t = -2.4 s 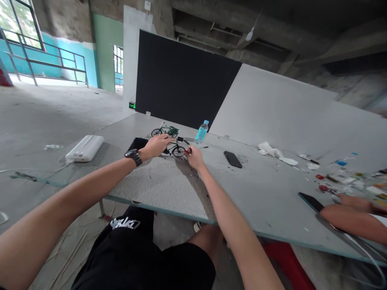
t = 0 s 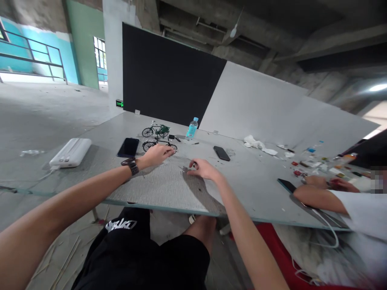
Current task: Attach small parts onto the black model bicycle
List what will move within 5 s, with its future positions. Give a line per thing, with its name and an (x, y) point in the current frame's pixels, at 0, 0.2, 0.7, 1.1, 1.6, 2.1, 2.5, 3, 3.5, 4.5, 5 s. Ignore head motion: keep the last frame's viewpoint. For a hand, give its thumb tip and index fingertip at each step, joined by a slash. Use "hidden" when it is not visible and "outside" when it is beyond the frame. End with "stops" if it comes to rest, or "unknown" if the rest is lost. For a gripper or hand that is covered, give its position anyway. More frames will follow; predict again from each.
small black screwdriver: (192, 166) (193, 168) (181, 150) (180, 150) (182, 150) (184, 150) stops
left hand: (174, 151)/(173, 155) (173, 150)/(171, 155) (171, 146)/(169, 153) (174, 147)/(172, 148) (173, 145)/(169, 150) (174, 148)/(176, 148) (173, 148)/(176, 150) (173, 145)/(170, 154) (173, 146)/(177, 149) stops
right hand: (187, 173)/(190, 169) (189, 173)/(189, 174) (178, 153)/(178, 152) (177, 151)/(177, 152) (175, 148)/(177, 152) (176, 147)/(179, 152) stops

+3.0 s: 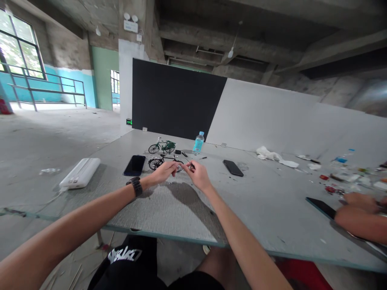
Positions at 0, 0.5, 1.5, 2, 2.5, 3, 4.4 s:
left hand: (178, 163)/(176, 172) (179, 164)/(183, 166) (180, 164)/(183, 166) (181, 167)/(182, 167) (179, 172)/(180, 174) (177, 167)/(176, 166) (175, 160)/(175, 163)
right hand: (182, 165)/(186, 169) (182, 164)/(183, 168) (184, 163)/(183, 168) (183, 164)/(184, 169) (180, 167)/(181, 171) (186, 161)/(184, 161) (181, 172)/(180, 173)

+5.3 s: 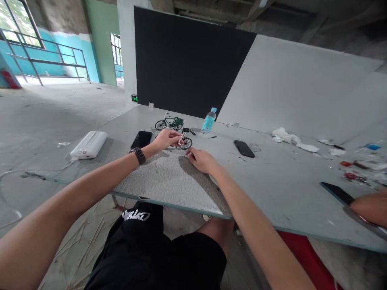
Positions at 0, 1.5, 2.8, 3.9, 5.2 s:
right hand: (189, 155)/(187, 154) (188, 156)/(182, 156) stops

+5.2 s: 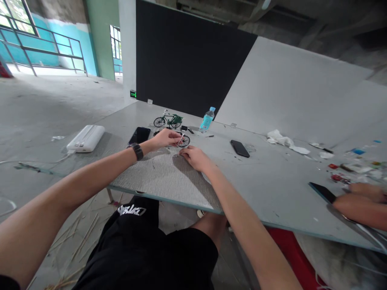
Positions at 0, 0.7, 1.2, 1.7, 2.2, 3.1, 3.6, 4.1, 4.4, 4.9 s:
small black screwdriver: (186, 155) (193, 145) stops
right hand: (183, 154)/(178, 154) (189, 143)/(184, 144) (189, 143)/(184, 142) (189, 143)/(183, 143) (189, 143)/(183, 143) (189, 143)/(183, 143) (189, 143)/(183, 144) (188, 143)/(182, 143) (188, 143)/(183, 143) (188, 143)/(186, 144)

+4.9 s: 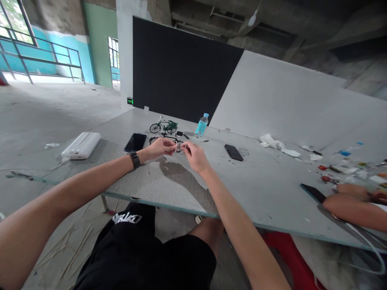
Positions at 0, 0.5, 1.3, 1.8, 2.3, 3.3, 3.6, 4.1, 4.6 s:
right hand: (183, 148)/(180, 149) (183, 148)/(180, 148) (183, 148)/(181, 151) (183, 148)/(180, 150) (183, 146)/(181, 146) (185, 146)/(188, 155) (186, 148)/(188, 150) (186, 149)/(186, 150) (185, 147)/(184, 155)

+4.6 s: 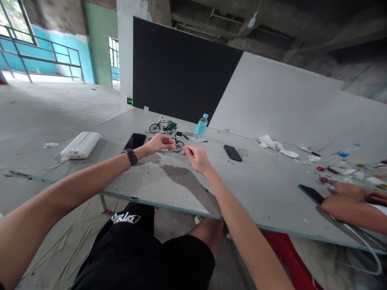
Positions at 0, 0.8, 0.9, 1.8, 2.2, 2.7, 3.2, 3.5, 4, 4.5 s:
small black screwdriver: (190, 151) (188, 153) (191, 151) (187, 156) (188, 158) (204, 144) (204, 155) (200, 157) hidden hidden
tiny dark bicycle part: hidden hidden hidden hidden hidden (201, 165) (201, 165) (201, 165) (200, 162) (199, 150)
left hand: (177, 148)/(173, 147) (177, 146)/(174, 144) (177, 146)/(174, 145) (174, 147)/(172, 145) (175, 149)/(174, 148) (179, 142)/(178, 142) (180, 148)/(179, 149) stops
right hand: (184, 147)/(184, 155) (184, 146)/(185, 155) (183, 148)/(185, 154) (180, 148)/(183, 157) (182, 150)/(185, 160) (200, 138)/(200, 146) (203, 156)/(202, 156) (200, 166)/(201, 164) (197, 165)/(200, 164) (197, 154)/(197, 153)

